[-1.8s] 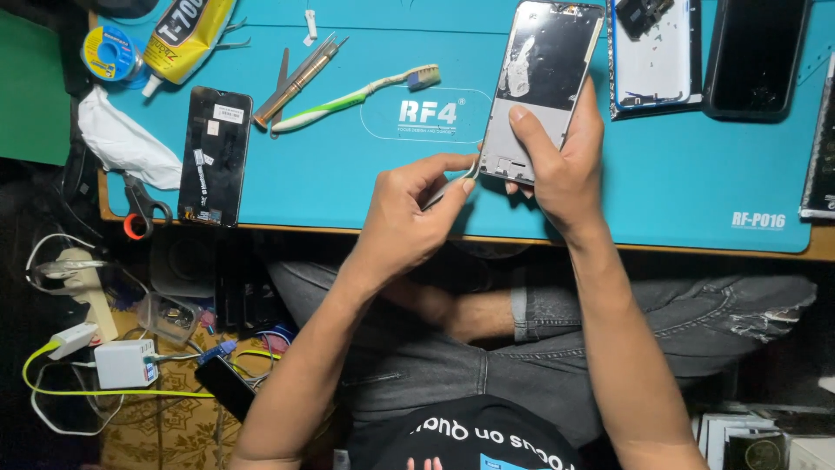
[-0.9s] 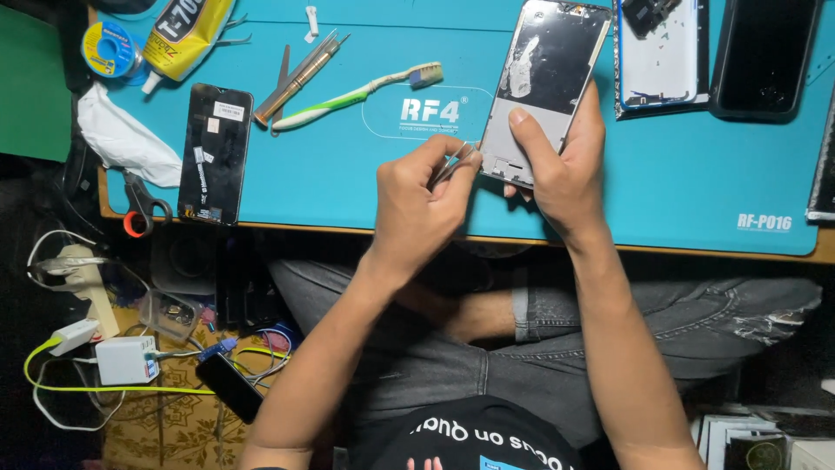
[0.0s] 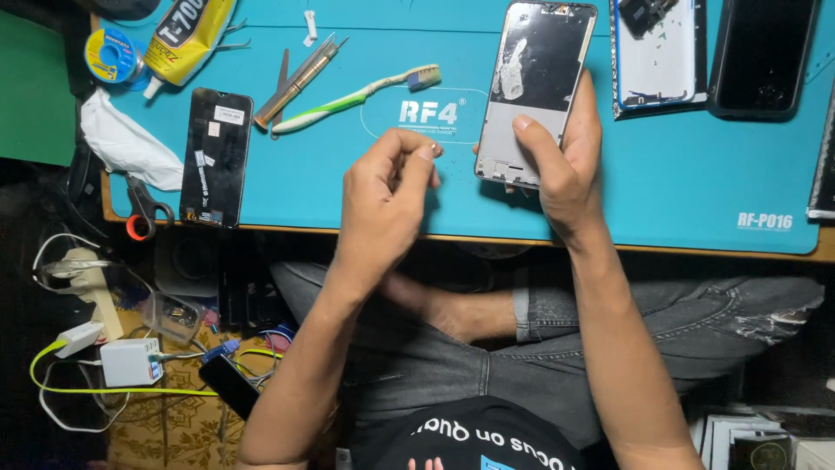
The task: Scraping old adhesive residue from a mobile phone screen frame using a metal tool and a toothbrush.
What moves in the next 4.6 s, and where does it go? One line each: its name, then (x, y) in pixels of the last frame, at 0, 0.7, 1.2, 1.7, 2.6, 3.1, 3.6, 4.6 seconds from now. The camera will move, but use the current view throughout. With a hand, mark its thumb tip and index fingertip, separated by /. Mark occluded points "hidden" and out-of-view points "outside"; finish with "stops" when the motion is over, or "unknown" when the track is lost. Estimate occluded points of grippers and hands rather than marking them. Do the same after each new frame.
black and silver phone frame: (536, 95) (537, 94) (538, 92) (544, 90) (548, 88) (542, 92) (556, 85) (556, 87)
curved metal tweezers: (406, 163) (442, 192) (445, 187) (452, 176) (451, 177) (451, 172) (456, 174) (449, 166)
left hand: (427, 156)/(439, 158) (457, 188)/(457, 176) (464, 182)/(470, 169) (470, 168)/(473, 164) (467, 166)/(473, 146) (470, 159)/(474, 138) (475, 163)/(479, 140) (467, 153)/(480, 148)
right hand: (528, 124)/(530, 74) (515, 121)/(531, 68) (516, 120)/(531, 74) (523, 117)/(539, 64) (520, 112)/(542, 58) (523, 108)/(535, 69) (536, 101)/(551, 64) (522, 113)/(550, 50)

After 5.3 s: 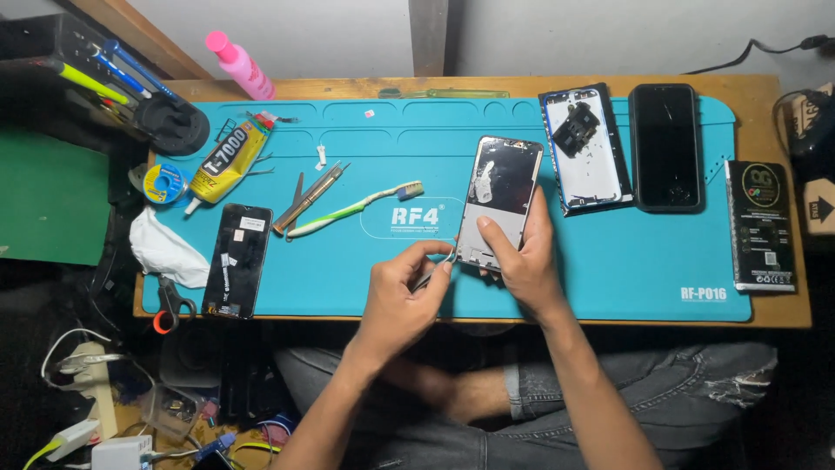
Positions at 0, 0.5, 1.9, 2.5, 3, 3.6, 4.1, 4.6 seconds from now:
curved metal tweezers: (434, 273) (431, 273) (433, 257) (430, 249) (432, 247) (432, 246) (433, 254) (430, 237)
left hand: (444, 267)/(454, 256) (439, 268)/(454, 255) (446, 247)/(451, 227) (444, 240)/(455, 235) (442, 241)/(454, 224) (443, 238)/(453, 225) (445, 249)/(454, 233) (443, 229)/(443, 209)
right hand: (485, 216)/(494, 193) (485, 214)/(494, 192) (481, 215)/(489, 196) (475, 223)/(482, 198) stops

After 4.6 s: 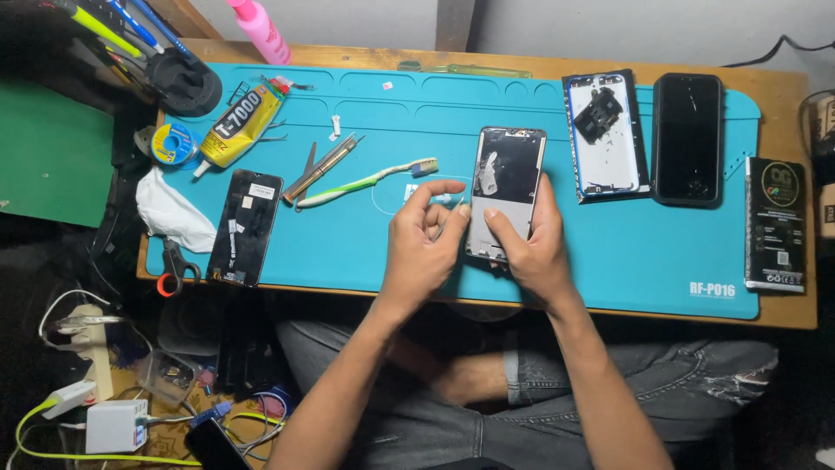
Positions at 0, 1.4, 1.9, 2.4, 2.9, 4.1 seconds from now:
curved metal tweezers: (446, 219) (449, 245) (451, 216) stops
left hand: (460, 212)/(462, 191) (462, 237)/(463, 218) (465, 212)/(473, 197) (468, 214)/(475, 204) (466, 215)/(474, 200) (464, 211)/(467, 191)
right hand: (488, 209)/(499, 178) (501, 197)/(511, 178) (488, 209)/(500, 178) stops

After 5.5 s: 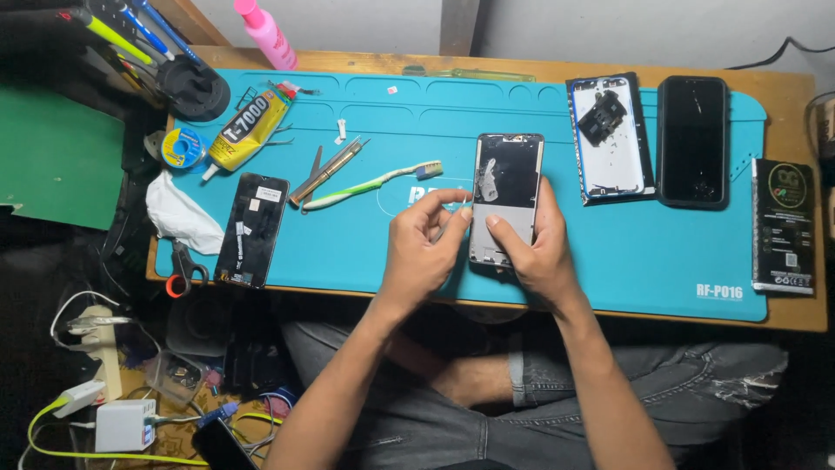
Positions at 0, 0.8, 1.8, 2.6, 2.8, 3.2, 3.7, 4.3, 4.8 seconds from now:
black and silver phone frame: (506, 200) (515, 196) (523, 191) (521, 194) stops
curved metal tweezers: (449, 222) (452, 237) (450, 251) (452, 249) (449, 252) (450, 250) (449, 251) (448, 247) (451, 254)
left hand: (463, 216)/(469, 198) (465, 228)/(472, 209) (465, 246)/(475, 239) (466, 246)/(473, 243) (464, 248)/(473, 242) (463, 242)/(471, 237) (462, 244)/(460, 227) (462, 239)/(463, 222) (463, 247)/(466, 229)
right hand: (487, 220)/(496, 185) (499, 208)/(509, 187) (509, 199)/(523, 179) (506, 214)/(519, 174) (505, 215)/(519, 175) (502, 215)/(516, 181) (502, 205)/(513, 185) (490, 214)/(503, 182) (502, 208)/(512, 184)

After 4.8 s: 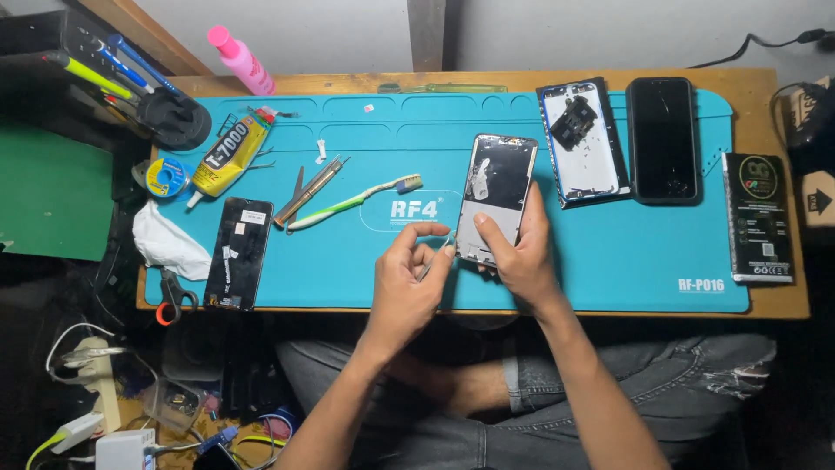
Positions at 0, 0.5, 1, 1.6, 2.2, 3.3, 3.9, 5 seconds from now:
black and silver phone frame: (496, 201) (487, 208) (500, 200) (497, 200) (482, 208) (480, 211) (477, 219) (484, 215)
curved metal tweezers: (434, 260) (432, 243) (436, 261) (433, 258) (427, 227) (423, 213) (420, 214) (428, 221)
left hand: (446, 253)/(448, 235) (444, 231)/(445, 216) (449, 254)/(453, 244) (445, 251)/(445, 230) (440, 216)/(446, 196) (438, 203)/(446, 182) (434, 208)/(443, 189) (448, 213)/(453, 195)
right hand: (481, 212)/(489, 188) (467, 228)/(476, 196) (484, 209)/(494, 187) (485, 211)/(493, 188) (464, 232)/(470, 195) (465, 237)/(469, 195) (461, 238)/(465, 209) (471, 234)/(475, 198)

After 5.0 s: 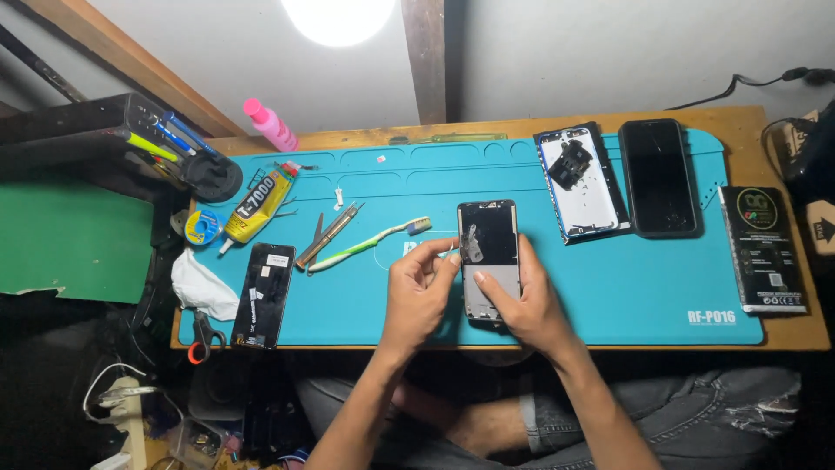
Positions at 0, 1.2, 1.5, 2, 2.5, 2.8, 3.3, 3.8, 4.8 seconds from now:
curved metal tweezers: (440, 269) (433, 237) (433, 238) (438, 238) (432, 232) (427, 226) stops
left hand: (457, 261)/(461, 244) (447, 230)/(453, 215) (449, 230)/(448, 219) (452, 228)/(445, 222) (445, 226)/(444, 219) (444, 229)/(441, 224) (444, 223)/(440, 226) (446, 229)/(445, 225) (440, 228)/(448, 223)
right hand: (480, 279)/(481, 246) (475, 287)/(475, 252) (471, 291)/(472, 258) (472, 289)/(473, 259) (466, 292)/(467, 260) (474, 294)/(474, 261) stops

